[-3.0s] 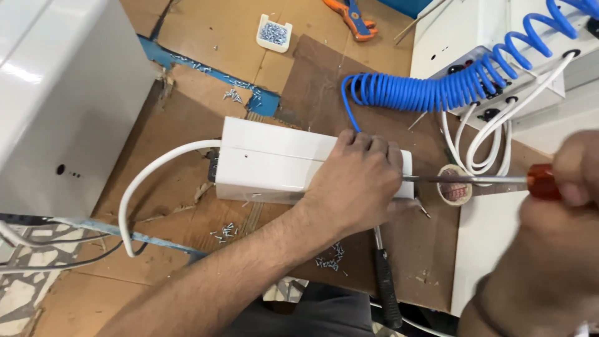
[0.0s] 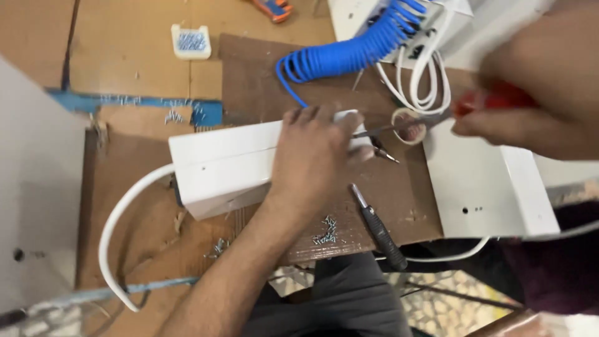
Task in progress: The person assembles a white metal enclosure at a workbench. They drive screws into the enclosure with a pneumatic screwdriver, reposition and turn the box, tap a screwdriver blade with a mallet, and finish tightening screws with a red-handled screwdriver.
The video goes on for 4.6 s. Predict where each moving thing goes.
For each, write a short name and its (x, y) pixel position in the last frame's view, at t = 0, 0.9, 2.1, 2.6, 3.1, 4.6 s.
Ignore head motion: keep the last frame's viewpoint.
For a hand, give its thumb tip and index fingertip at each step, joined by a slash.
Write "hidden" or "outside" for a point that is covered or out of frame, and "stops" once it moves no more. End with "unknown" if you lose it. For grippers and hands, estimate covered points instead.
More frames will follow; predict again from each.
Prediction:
narrow white metal enclosure with cable: (267, 164) (278, 165) stops
red-handled screwdriver: (447, 110) (423, 110) (416, 104) (412, 109) (401, 126) (441, 114)
left hand: (366, 152)/(349, 129) (368, 148)/(359, 140) (365, 146)/(354, 141) (362, 151)/(354, 140) stops
right hand: (486, 136)/(480, 103) (448, 97)/(501, 80) (426, 102)/(436, 78) (436, 119)/(448, 90) (464, 131)/(477, 115) (476, 117)/(487, 92)

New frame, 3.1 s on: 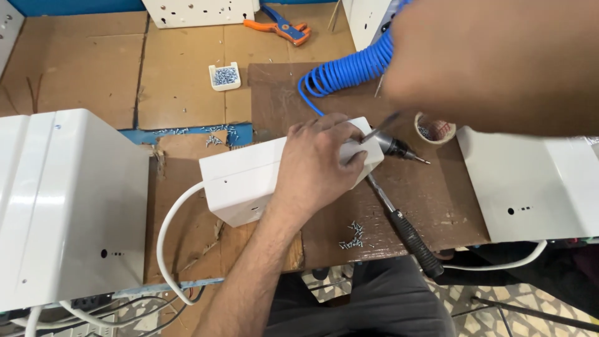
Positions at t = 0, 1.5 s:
red-handled screwdriver: (391, 120) (422, 102)
right hand: (456, 114)/(465, 97) (459, 99)/(465, 73)

